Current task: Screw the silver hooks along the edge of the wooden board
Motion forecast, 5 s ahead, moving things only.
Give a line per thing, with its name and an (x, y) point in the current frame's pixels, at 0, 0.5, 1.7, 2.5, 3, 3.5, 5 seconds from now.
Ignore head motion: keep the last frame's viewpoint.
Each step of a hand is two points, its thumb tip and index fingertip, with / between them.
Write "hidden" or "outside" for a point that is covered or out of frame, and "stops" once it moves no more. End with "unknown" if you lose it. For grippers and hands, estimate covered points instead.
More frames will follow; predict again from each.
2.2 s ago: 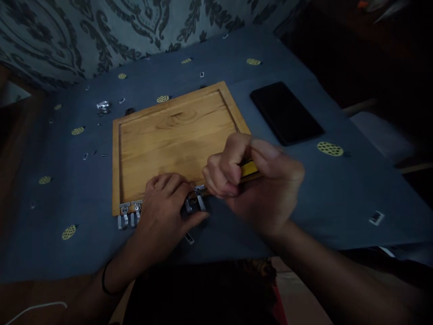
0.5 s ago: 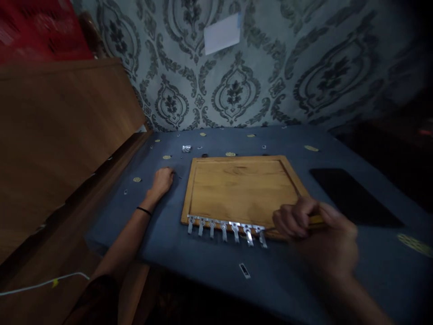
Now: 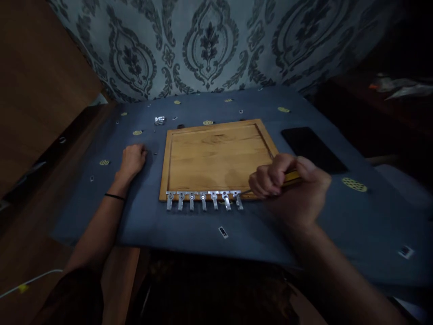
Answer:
yellow and black screwdriver: (288, 178) (286, 178) (290, 178) (296, 180) stops
small screw: hidden (146, 154) (203, 173) (241, 192) stops
left hand: (149, 152)/(147, 151) (144, 156)/(144, 156) (201, 172)/(201, 171) (241, 193)/(244, 197) unknown
right hand: (296, 156)/(283, 190) (283, 157)/(281, 190) (292, 156)/(287, 191) (305, 155)/(290, 190) (304, 159)/(288, 189) (302, 160)/(288, 189) (300, 159)/(291, 193)

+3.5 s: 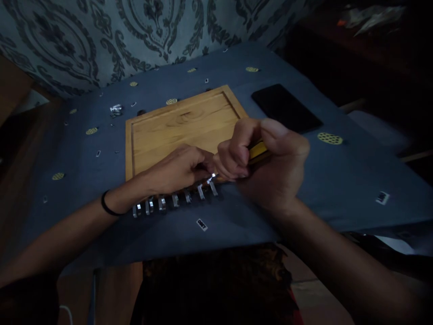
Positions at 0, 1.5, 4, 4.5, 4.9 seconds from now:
yellow and black screwdriver: (256, 151) (256, 153) (246, 156) (241, 161) (244, 164)
small screw: (213, 175) (213, 176) (191, 185) (190, 189) (194, 189)
left hand: (215, 175)/(217, 180) (210, 178)/(215, 182) (159, 219)/(149, 197) (225, 215)/(204, 184) (224, 201)/(206, 180)
right hand: (254, 119)/(248, 166) (253, 119)/(252, 169) (246, 134)/(247, 165) (247, 132)/(244, 176) (254, 141)/(247, 180)

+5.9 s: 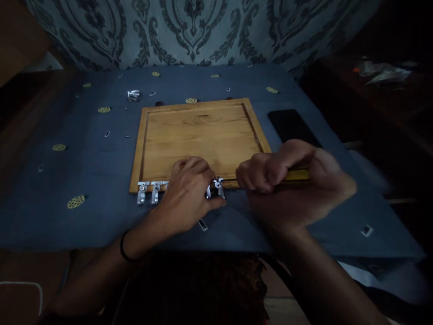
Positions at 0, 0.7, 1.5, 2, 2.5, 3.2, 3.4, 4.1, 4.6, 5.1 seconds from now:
yellow and black screwdriver: (292, 175) (282, 133) (273, 138) (249, 136) (242, 148) (244, 144) (241, 144) (246, 137) (237, 140) (235, 141)
small screw: (219, 181) (211, 176) (213, 179) stops
right hand: (324, 143)/(285, 193) (284, 101)/(280, 147) (278, 96)/(269, 146) (259, 98)/(241, 128) (248, 107)/(244, 133) (231, 131)/(251, 135) (234, 134)/(238, 130) (247, 115)/(240, 124) (229, 124)/(231, 134) (228, 137)/(229, 133)

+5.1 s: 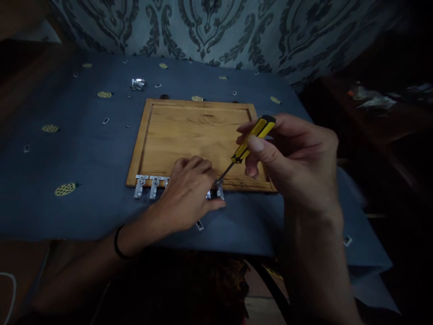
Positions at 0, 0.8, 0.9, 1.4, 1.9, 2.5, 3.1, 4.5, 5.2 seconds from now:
yellow and black screwdriver: (249, 143) (267, 138) (259, 141) (249, 143) (248, 144) (250, 144) (246, 145) (268, 134) (245, 141)
right hand: (243, 137)/(243, 133) (266, 123)/(258, 130) (255, 127)/(250, 133) (239, 134)/(240, 142) (238, 136)/(238, 143) (239, 134)/(243, 142) (235, 137)/(238, 145) (257, 124)/(273, 136) (221, 139)/(252, 144)

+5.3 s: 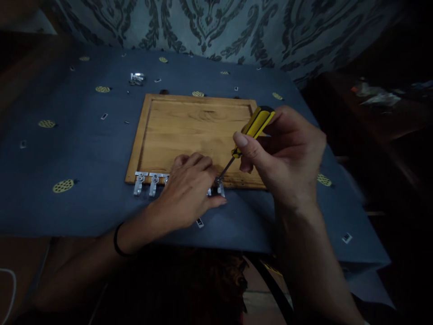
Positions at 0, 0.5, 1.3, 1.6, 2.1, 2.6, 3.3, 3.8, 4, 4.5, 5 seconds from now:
yellow and black screwdriver: (249, 135) (252, 138) (265, 133) (262, 136) (253, 140) (253, 139) (223, 123) (238, 132) stops
small screw: (127, 121) (127, 121) (127, 121) (127, 121) (127, 121) (127, 121) (127, 121) (127, 121) (136, 117) (162, 106) (192, 94)
left hand: (223, 199)/(215, 182) (222, 199)/(214, 183) (222, 199)/(214, 183) (222, 198)/(214, 182) (222, 200)/(216, 181) (223, 199)/(215, 180) (229, 201)/(214, 181) (233, 196)/(217, 182) (232, 197)/(231, 157) (230, 197)/(235, 154) (224, 197)/(212, 182)
right hand: (221, 140)/(255, 139) (226, 148)/(243, 141) (231, 138)/(254, 137) (230, 138)/(254, 140) (221, 148)/(242, 146) (219, 146)/(242, 147) (214, 126)/(219, 130) (152, 125)/(153, 114) (131, 134)/(131, 124) (123, 132)/(123, 122) (202, 101)/(197, 100)

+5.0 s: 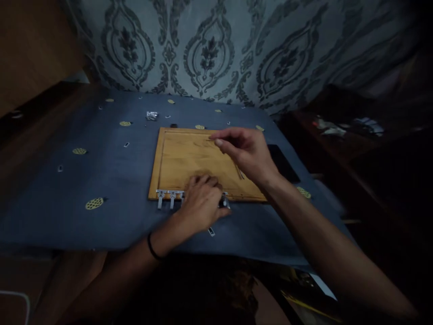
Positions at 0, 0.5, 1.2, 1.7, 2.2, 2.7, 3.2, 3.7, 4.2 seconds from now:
small screw: (210, 139) (230, 192) (230, 198) stops
right hand: (211, 138)/(206, 137) (230, 191)/(229, 188) (232, 201)/(230, 201) (232, 202)/(229, 203) (232, 203)/(229, 205) (229, 202)/(227, 204) (229, 203)/(226, 201) (230, 201)/(228, 195) (232, 199)/(228, 198)

